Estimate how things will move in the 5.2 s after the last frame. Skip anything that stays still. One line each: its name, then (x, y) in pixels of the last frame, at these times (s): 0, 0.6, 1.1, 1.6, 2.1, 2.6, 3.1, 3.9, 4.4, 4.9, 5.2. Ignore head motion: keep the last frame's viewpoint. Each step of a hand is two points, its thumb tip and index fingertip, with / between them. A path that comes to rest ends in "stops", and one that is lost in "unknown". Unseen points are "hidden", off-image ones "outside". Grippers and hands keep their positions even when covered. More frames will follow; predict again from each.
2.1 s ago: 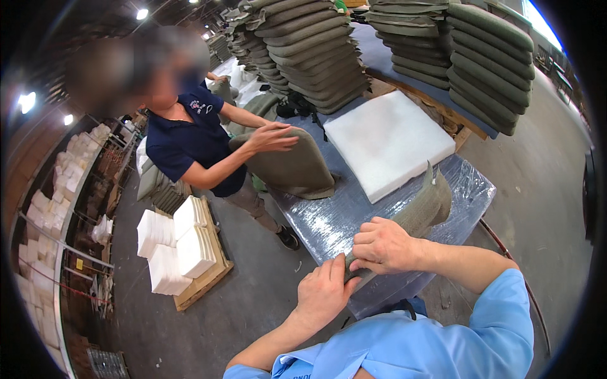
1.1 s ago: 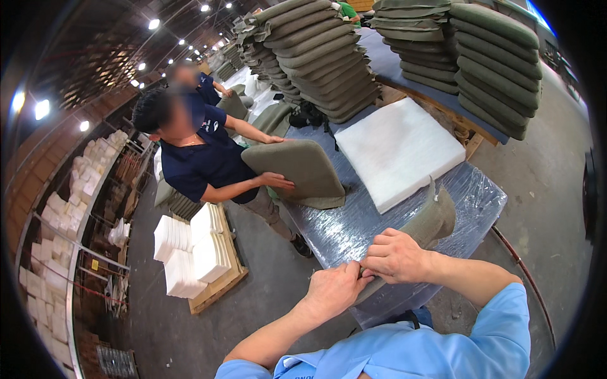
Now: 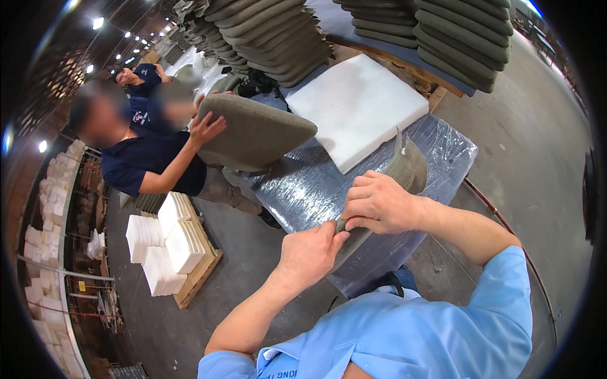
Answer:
olive green fabric-covered cushion: (370, 213) (374, 212) (366, 211) (369, 218) (397, 228) (404, 238) (399, 233) (405, 230) (394, 219) (405, 223) (406, 228)
left hand: (344, 235)/(332, 231) (356, 231)/(337, 230) (361, 234)/(349, 209) (373, 213)/(370, 179) (396, 174)/(401, 162) (409, 185)/(411, 164) (421, 148)/(421, 138) (402, 133)/(405, 138) (385, 118)/(391, 128) (383, 117)/(387, 126) (391, 119)/(393, 129)
right hand: (353, 231)/(350, 218) (365, 213)/(367, 202) (371, 227)/(360, 199) (395, 164)/(402, 144) (436, 202)/(435, 172) (436, 203)/(438, 174) (453, 148)/(443, 140) (438, 122)/(429, 135) (412, 133)/(403, 136) (415, 129)/(406, 131) (422, 132)/(413, 134)

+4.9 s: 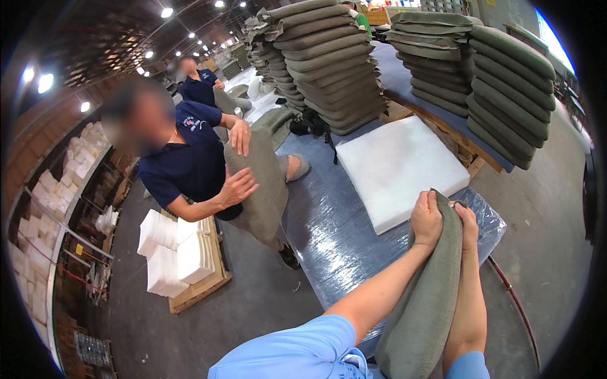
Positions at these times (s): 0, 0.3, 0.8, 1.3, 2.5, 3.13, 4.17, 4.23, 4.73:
olive green fabric-covered cushion: (429, 294) (429, 298) (428, 290) (421, 284) stops
left hand: (432, 188)/(433, 197) (439, 192)/(438, 201) (437, 179)/(437, 183) (430, 170)/(430, 181) (430, 210)/(435, 202) (422, 175)/(422, 187) (424, 178)/(433, 205) (432, 188)/(434, 210) (441, 195)/(435, 208)
right hand: (457, 204)/(448, 205) (463, 208)/(455, 209) (463, 206)/(456, 213) (450, 203)/(444, 208) (443, 175)/(445, 194) (450, 194)/(436, 204) (439, 174)/(441, 188) (438, 173)/(441, 189) (437, 169)/(437, 183)

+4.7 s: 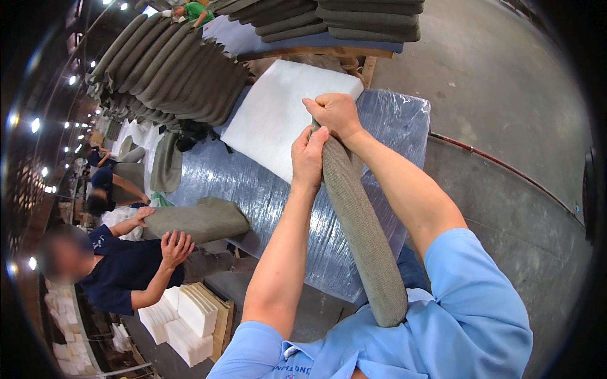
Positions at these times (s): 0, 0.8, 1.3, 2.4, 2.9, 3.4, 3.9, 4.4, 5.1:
olive green fabric-covered cushion: (360, 223) (328, 196) (311, 191) (364, 249) (357, 268) (380, 268) (384, 269) stops
left hand: (323, 125)/(326, 141) (260, 124)/(271, 127) (240, 161)/(251, 159) (326, 272)/(325, 272) (318, 271)/(317, 272) (325, 273)/(323, 274) (333, 266)/(333, 269) stops
right hand: (307, 100)/(318, 112) (364, 276)/(373, 210) (351, 239)/(333, 204) (408, 242)/(375, 240) (392, 298)/(361, 302) (340, 263)/(329, 247) (338, 260)/(341, 252) (335, 264)/(342, 257) (346, 236)/(348, 230)

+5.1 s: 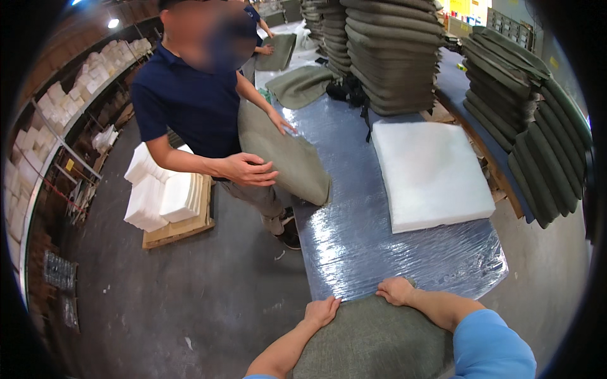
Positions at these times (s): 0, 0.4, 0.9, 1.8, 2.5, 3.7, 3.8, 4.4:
olive green fabric-covered cushion: (375, 343) (370, 359) (378, 356) (372, 352) (367, 320) (411, 324) (412, 324) (436, 284)
left hand: (339, 300)/(333, 301) (333, 298)/(327, 298) (311, 356)/(295, 352) (289, 344)/(300, 343) (255, 316)/(275, 313) outside/(390, 341) outside/(392, 342) (328, 278)/(321, 250)
right hand: (376, 295)/(379, 291) (374, 294)/(378, 291) (423, 333)/(436, 321) (442, 300)/(427, 305) (470, 278)/(438, 276) (508, 246)/(487, 247) (508, 247)/(488, 248) (537, 249)/(516, 246)

